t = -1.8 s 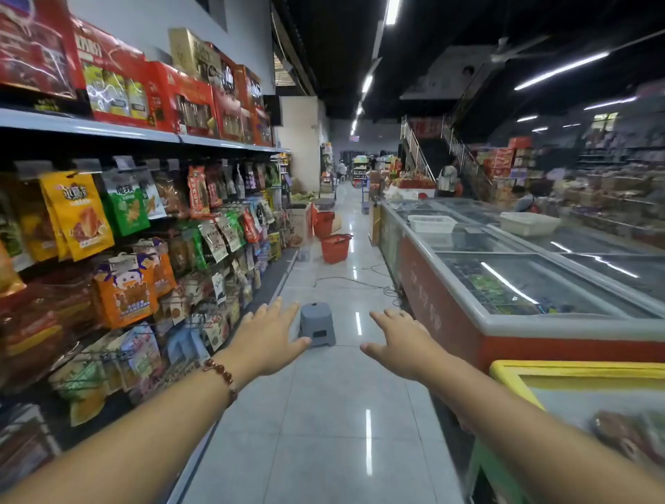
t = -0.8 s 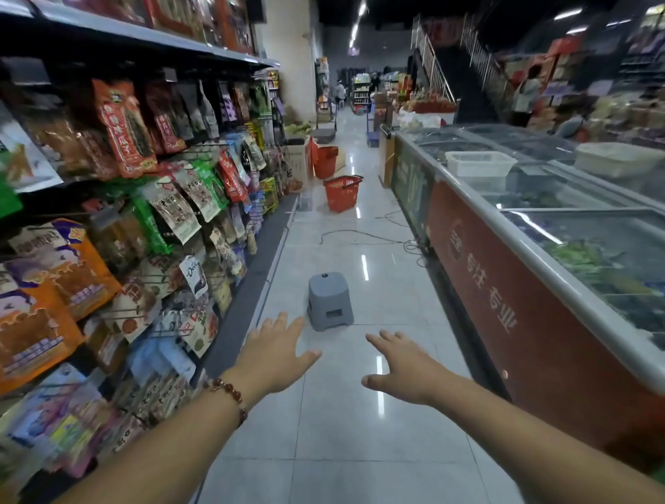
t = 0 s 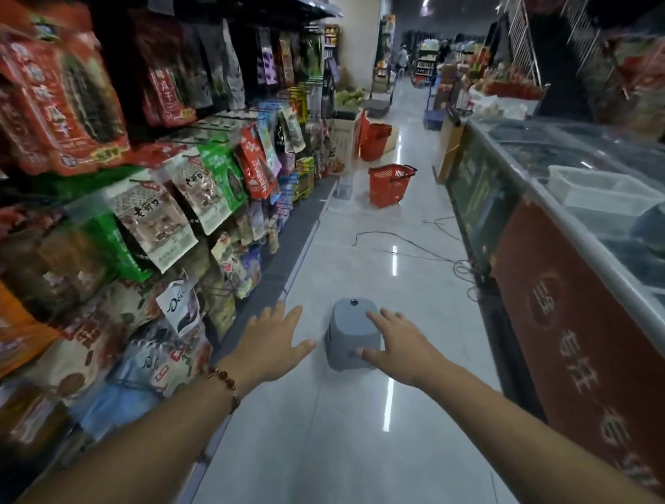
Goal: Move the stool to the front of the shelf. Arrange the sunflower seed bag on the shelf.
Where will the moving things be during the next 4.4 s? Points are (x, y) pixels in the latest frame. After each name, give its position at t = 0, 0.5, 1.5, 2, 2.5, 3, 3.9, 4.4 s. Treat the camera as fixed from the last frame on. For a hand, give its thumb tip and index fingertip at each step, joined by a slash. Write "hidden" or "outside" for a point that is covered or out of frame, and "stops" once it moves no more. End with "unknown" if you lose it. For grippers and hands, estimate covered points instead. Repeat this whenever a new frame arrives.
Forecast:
white illustrated sunflower seed bag: (152, 221) (152, 221) (152, 221) (152, 221) (159, 220) (189, 223) (264, 185) (327, 164)
left hand: (315, 336)/(299, 300) (345, 254)/(337, 232) (243, 185)/(222, 173) (174, 213)/(143, 196) (139, 206)/(120, 181) (173, 195)/(173, 198) (251, 153)/(251, 151) (316, 128)/(316, 129)
right hand: (356, 347)/(368, 307) (374, 262)/(382, 242) (270, 184)/(260, 174) (193, 180)/(168, 163) (159, 178)/(139, 169) (185, 182)/(181, 184) (264, 147)/(269, 144) (324, 125)/(325, 126)

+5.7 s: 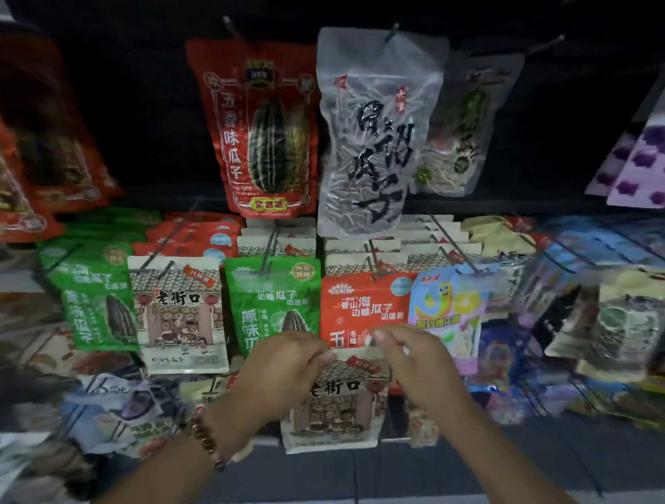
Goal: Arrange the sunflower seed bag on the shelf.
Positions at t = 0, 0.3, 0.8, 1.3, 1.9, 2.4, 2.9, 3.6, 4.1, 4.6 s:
white illustrated sunflower seed bag: (335, 403) (348, 383) (335, 374) (332, 371) (334, 363) (378, 322) (373, 328) stops
small red sunflower seed bag: (364, 317) (364, 317) (361, 325) (368, 328) (453, 357) (450, 406) (434, 398) (384, 405) (212, 452) (4, 457)
left hand: (336, 349)/(330, 359) (341, 334)/(339, 340) (330, 325)/(328, 335) (328, 315)/(327, 327) (337, 304)/(326, 319) (370, 275)/(373, 279) (371, 277)/(370, 286) (324, 334)/(331, 317) (193, 408)/(195, 415) (0, 376)/(10, 388)
right hand: (377, 334)/(366, 332) (394, 295)/(394, 256) (375, 280)/(378, 277) (380, 308)/(382, 311) (491, 307)/(493, 311) (497, 344)/(495, 345) (474, 345)/(471, 351) (407, 354)/(407, 359) (214, 395)/(222, 394) (34, 373)/(42, 372)

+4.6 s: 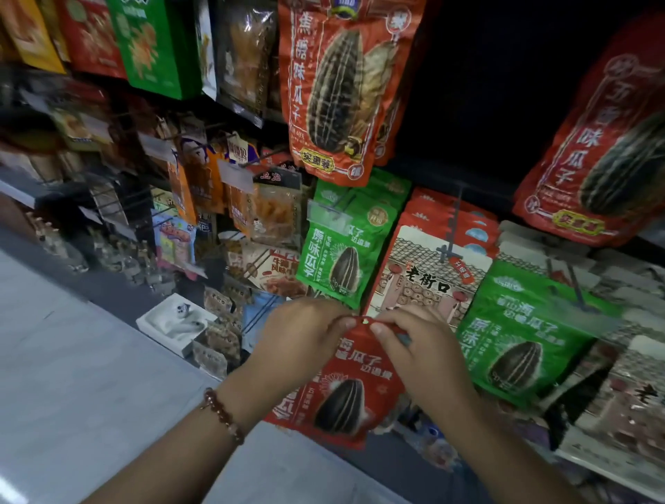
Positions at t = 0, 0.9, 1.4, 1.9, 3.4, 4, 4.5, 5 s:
white illustrated sunflower seed bag: (428, 286) (428, 286) (428, 286) (428, 286) (428, 286) (425, 307) (415, 343) (408, 383)
small red sunflower seed bag: (343, 385) (315, 299) (327, 270) (336, 266) (327, 259) stops
left hand: (355, 314)/(348, 323) (316, 241)/(316, 249) (316, 213)/(318, 211) (325, 203)/(328, 205) (416, 297)/(426, 254) (414, 258)/(412, 255) (413, 299)/(411, 296) (429, 337)/(419, 340)
right hand: (376, 322)/(372, 321) (338, 246)/(338, 245) (353, 239)/(352, 227) (354, 211)/(356, 215) (455, 296)/(490, 264) (457, 266)/(457, 259) (450, 310)/(449, 308) (448, 355)/(450, 352)

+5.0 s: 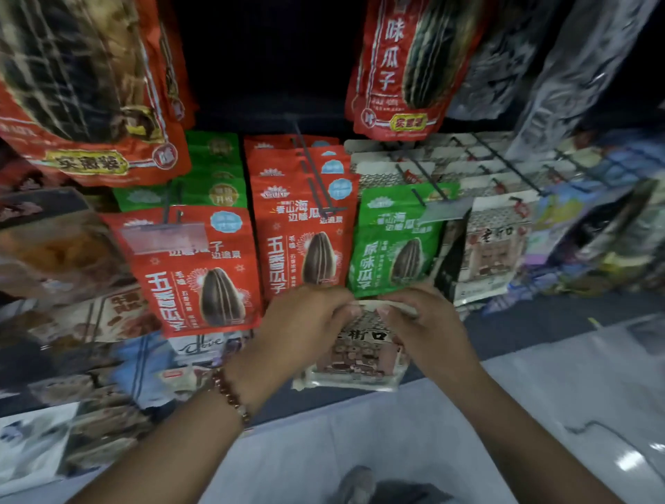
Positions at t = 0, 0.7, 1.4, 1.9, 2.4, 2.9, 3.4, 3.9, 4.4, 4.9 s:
white illustrated sunflower seed bag: (355, 348) (466, 357) (481, 313) (418, 315) (403, 317) (394, 307) (388, 305) (418, 252) (433, 245) (421, 238)
green sunflower seed bag: (397, 239) (397, 239) (397, 239) (397, 239) (405, 255) (433, 282) (513, 315) (510, 306) (503, 306) (479, 295)
left hand: (359, 304)/(350, 311) (491, 298)/(471, 308) (469, 269)/(464, 293) (408, 274)/(396, 298) (393, 275)/(396, 300) (395, 265)/(367, 285) (386, 262)/(371, 276) (410, 221)/(407, 232) (428, 208)/(430, 218) (410, 204)/(407, 214)
right hand: (379, 306)/(378, 302) (502, 303)/(500, 306) (501, 240)/(482, 217) (444, 210)/(431, 168) (443, 217)/(432, 208) (465, 248)/(463, 248) (569, 271)/(556, 273) (587, 256)/(561, 263) (568, 254)/(554, 252) (535, 255)/(525, 259)

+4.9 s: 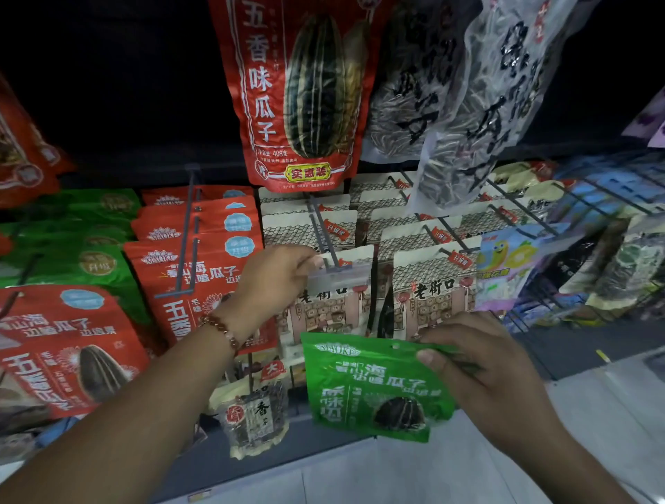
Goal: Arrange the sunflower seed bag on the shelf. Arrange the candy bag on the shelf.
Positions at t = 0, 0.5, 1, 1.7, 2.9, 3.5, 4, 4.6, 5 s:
green sunflower seed bag: (376, 387) (361, 391) (280, 387) (217, 340) (225, 337) stops
left hand: (316, 263)/(315, 274) (270, 318)/(282, 278) (212, 363)/(216, 357) (140, 294)/(136, 312) (196, 371)/(179, 319) (386, 396)/(353, 322) (541, 346)/(519, 287) (516, 302)/(498, 261) (520, 286)/(500, 246)
right hand: (421, 350)/(419, 349) (391, 347)/(387, 342) (280, 341)/(279, 340) (207, 286)/(211, 278) (240, 363)/(242, 317) (408, 372)/(405, 319) (560, 343)/(559, 301) (554, 268)/(579, 230) (542, 251)/(545, 207)

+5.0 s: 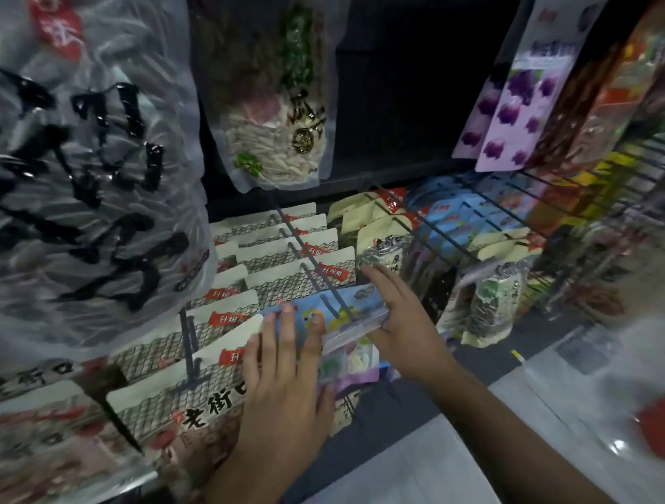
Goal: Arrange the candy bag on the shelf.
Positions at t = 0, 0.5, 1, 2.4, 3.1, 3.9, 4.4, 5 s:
blue and purple candy bag: (341, 338) (352, 353) (389, 387) (558, 416) (636, 375) (584, 269) (574, 255) (586, 246)
left hand: (333, 382)/(311, 323) (357, 396)/(322, 350) (384, 396)/(341, 352) (569, 386)/(560, 385) (660, 320)/(650, 328) (587, 226)/(597, 234) (578, 219)/(572, 224) (567, 304)/(533, 280)
right hand: (368, 320)/(362, 263) (377, 312)/(379, 316) (427, 323)/(437, 331) (600, 357)/(603, 333) (652, 316)/(639, 313) (597, 222)/(585, 220) (576, 215)/(578, 221) (595, 274)/(582, 245)

